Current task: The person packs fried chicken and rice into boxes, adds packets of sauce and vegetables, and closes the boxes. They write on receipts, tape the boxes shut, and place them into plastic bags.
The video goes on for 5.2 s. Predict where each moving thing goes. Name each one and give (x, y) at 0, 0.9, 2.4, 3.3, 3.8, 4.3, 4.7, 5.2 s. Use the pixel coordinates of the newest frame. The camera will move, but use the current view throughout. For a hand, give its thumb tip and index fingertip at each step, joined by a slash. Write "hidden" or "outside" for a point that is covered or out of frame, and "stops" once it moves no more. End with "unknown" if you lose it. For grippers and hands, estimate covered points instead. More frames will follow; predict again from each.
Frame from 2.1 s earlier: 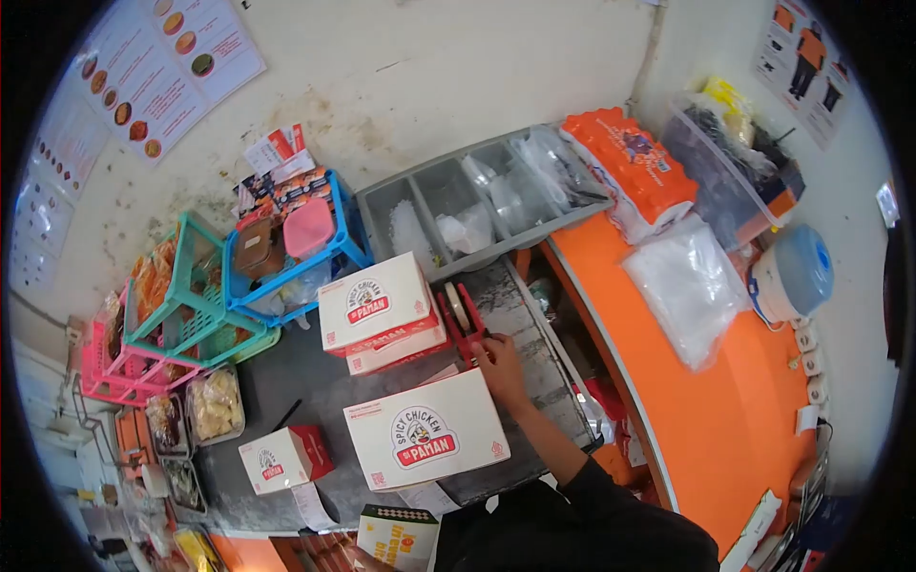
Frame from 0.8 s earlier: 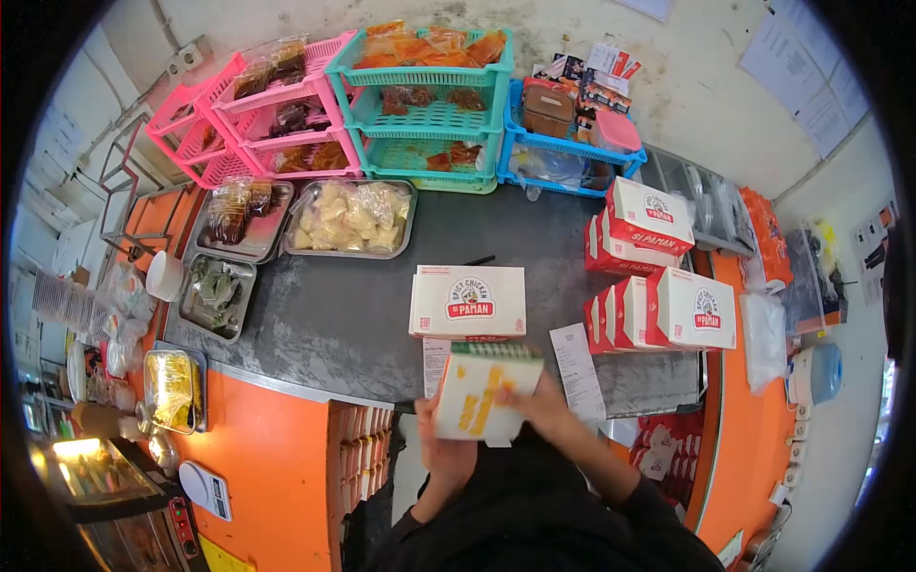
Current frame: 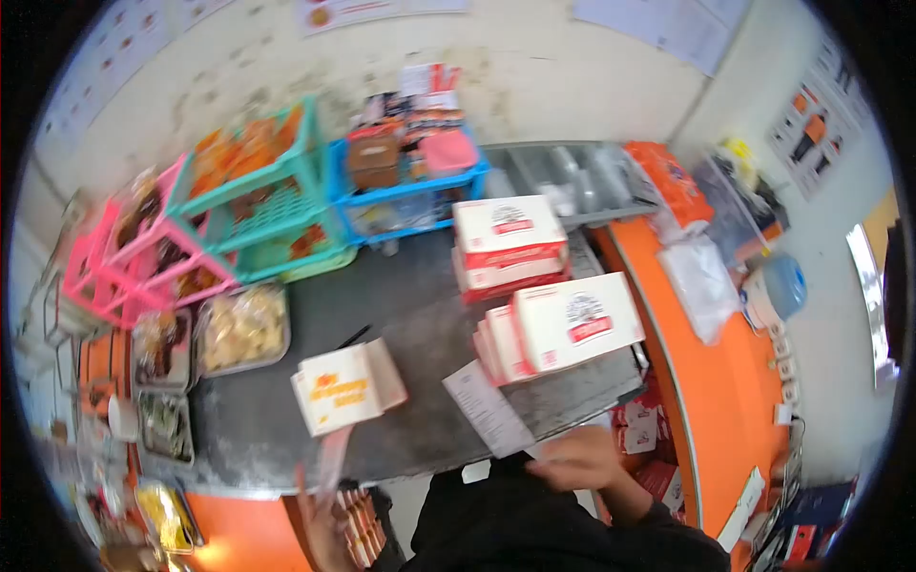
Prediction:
curled paper receipt: (331, 460) (337, 389) (342, 385) (348, 386) (324, 371) hidden hidden hidden
left hand: (333, 494)/(301, 465) (364, 428)/(345, 396) (348, 409)/(316, 376) (348, 412)/(316, 383) (351, 419)/(322, 389) (624, 357)/(625, 339) (721, 320)/(727, 305) (709, 322)/(711, 279)
right hand: (552, 449)/(545, 445) (567, 303)/(564, 302) (653, 312)/(649, 312) (338, 359)/(357, 351) (344, 420)/(334, 400) (718, 323)/(718, 316) (715, 290)/(714, 289) (711, 305)/(707, 298)

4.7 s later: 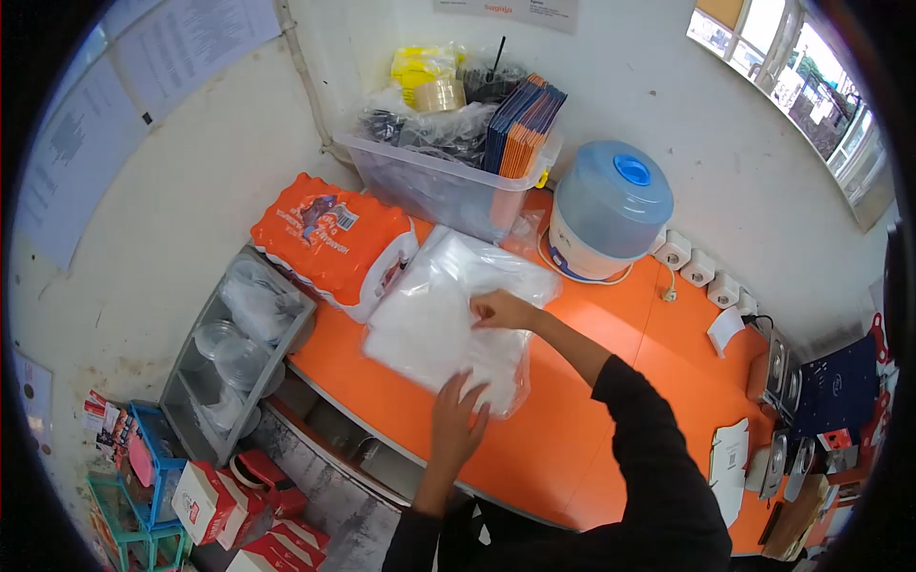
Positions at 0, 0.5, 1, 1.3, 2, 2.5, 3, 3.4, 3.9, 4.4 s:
large clear plastic bag: (465, 322) (466, 321) (622, 396) outside outside outside outside outside outside outside
left hand: (486, 406)/(482, 380) (492, 382)/(456, 322) (510, 462)/(457, 413) outside outside outside outside outside outside outside
right hand: (477, 325)/(479, 319) (493, 338)/(483, 330) (610, 418)/(600, 403) outside outside outside outside/(489, 565) outside outside outside/(353, 570)

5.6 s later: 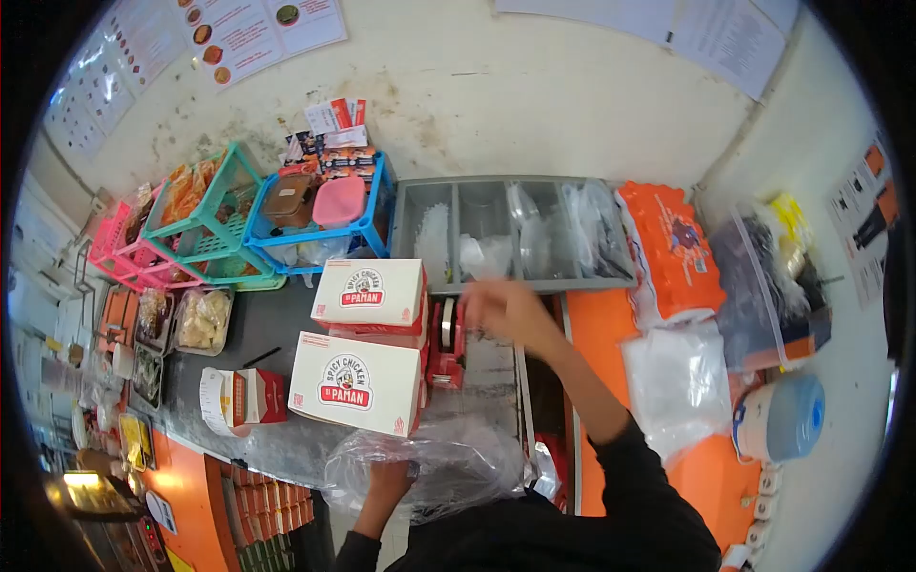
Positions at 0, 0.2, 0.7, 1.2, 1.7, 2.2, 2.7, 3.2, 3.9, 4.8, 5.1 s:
long paper receipt: (398, 406) (398, 406) (398, 406) (398, 406) (398, 406) (433, 394) (298, 570) (306, 448) (297, 440) (278, 438) (278, 446)
bundle of thin plastic gloves: (485, 256) (483, 254) (486, 454) outside outside (371, 568) (314, 568) (282, 566) (261, 479) (227, 411) (248, 481)
left hand: (414, 474)/(408, 447) (408, 495)/(416, 481) (438, 535)/(394, 476) outside outside (368, 568)/(372, 565) outside/(304, 567) (276, 570)/(271, 563) (249, 486)/(243, 469) (219, 405)/(228, 395) (248, 493)/(245, 477)
right hand: (473, 317)/(465, 307) (468, 267)/(471, 253) (484, 444)/(473, 414) outside (396, 492)/(398, 488) (437, 398)/(437, 395) (319, 559)/(310, 559) (304, 444)/(308, 425) (291, 443)/(289, 420) (269, 439)/(276, 423) (246, 519)/(239, 500)

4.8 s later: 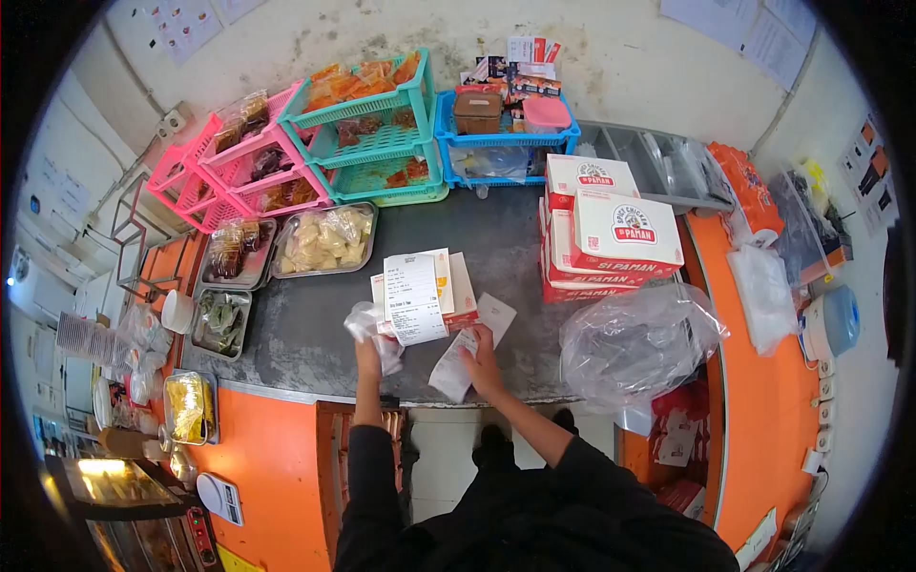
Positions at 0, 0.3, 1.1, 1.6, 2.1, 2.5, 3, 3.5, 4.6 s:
long paper receipt: (472, 345) (495, 342) stops
bundle of thin plastic gloves: (372, 335) (469, 388) (662, 387) (644, 391) (643, 366) (610, 366) (565, 363) (560, 379) (610, 382)
single clear plastic glove: hidden hidden hidden (715, 320) (693, 329) (703, 330) (657, 344) (604, 346) hidden
left hand: (366, 325)/(373, 316) (480, 399)/(459, 386) (667, 401)/(653, 372) (649, 402)/(630, 377) (637, 400)/(632, 383) (598, 400)/(588, 377) (565, 369)/(533, 356) (567, 388)/(529, 376) (608, 386)/(575, 381)
right hand: (460, 347)/(470, 325) (523, 415)/(523, 382) (670, 363)/(664, 361) (702, 333)/(704, 308) (685, 313)/(683, 318) (711, 311)/(711, 308) (660, 349)/(653, 328) (608, 357)/(593, 346) (688, 323)/(687, 322)

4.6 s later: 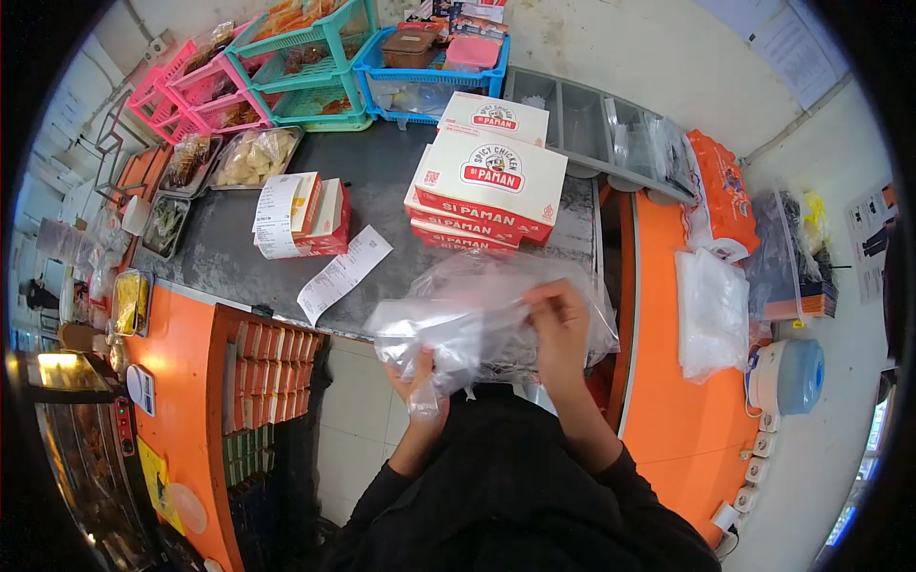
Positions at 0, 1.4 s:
bundle of thin plastic gloves: (434, 340) (466, 355)
left hand: (424, 344)/(396, 328) (438, 351)/(429, 327)
right hand: (532, 298)/(533, 296) (504, 331)/(510, 330)

